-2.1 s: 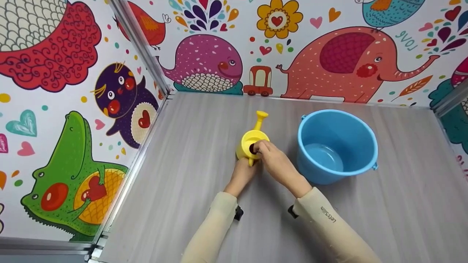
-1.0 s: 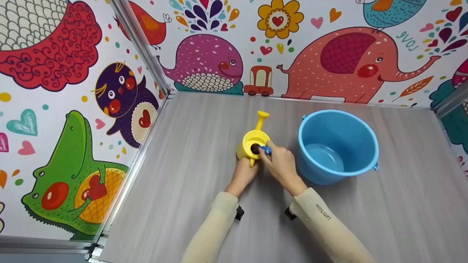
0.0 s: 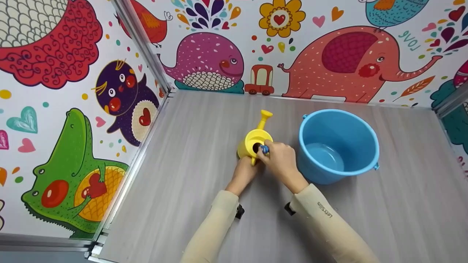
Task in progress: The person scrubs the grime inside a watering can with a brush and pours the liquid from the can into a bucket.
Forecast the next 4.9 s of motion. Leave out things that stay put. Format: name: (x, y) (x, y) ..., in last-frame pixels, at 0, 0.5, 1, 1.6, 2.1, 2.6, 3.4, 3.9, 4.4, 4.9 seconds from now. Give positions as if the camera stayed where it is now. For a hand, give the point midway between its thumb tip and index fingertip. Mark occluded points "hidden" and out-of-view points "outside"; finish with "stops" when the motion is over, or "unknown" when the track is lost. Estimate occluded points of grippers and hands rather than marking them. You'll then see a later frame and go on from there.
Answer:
small blue brush: (264, 149) (265, 148) (263, 149) (264, 147) (264, 145) (261, 145) stops
right hand: (264, 154) (265, 153) (264, 154) (263, 146) (256, 149) (258, 149) (251, 149) (253, 148) (253, 153) (255, 149)

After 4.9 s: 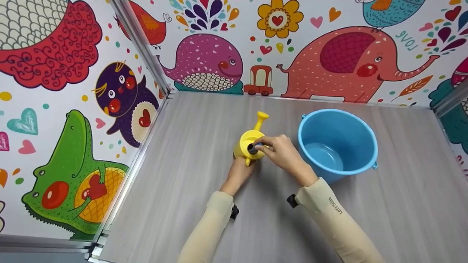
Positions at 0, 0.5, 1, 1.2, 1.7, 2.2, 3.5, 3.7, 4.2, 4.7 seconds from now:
right hand: (254, 149) (256, 145) (255, 152) (255, 153) (259, 150) (263, 144) (260, 150) (262, 149) (265, 148) (265, 146)

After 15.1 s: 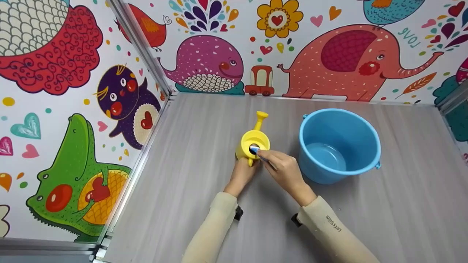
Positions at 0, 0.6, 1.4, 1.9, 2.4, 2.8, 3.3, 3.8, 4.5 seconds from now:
right hand: (260, 160) (258, 155) (252, 159) (251, 157) (251, 151) (249, 155) (252, 158) (254, 154) (257, 147)

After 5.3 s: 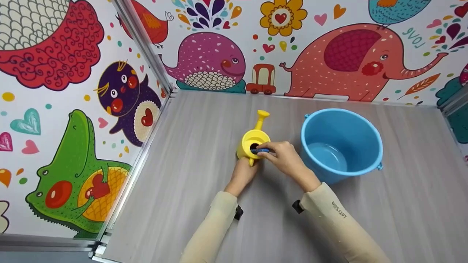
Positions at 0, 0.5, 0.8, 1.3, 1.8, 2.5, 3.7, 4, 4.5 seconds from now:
right hand: (257, 155) (261, 152) (266, 147) (267, 146) (262, 152) stops

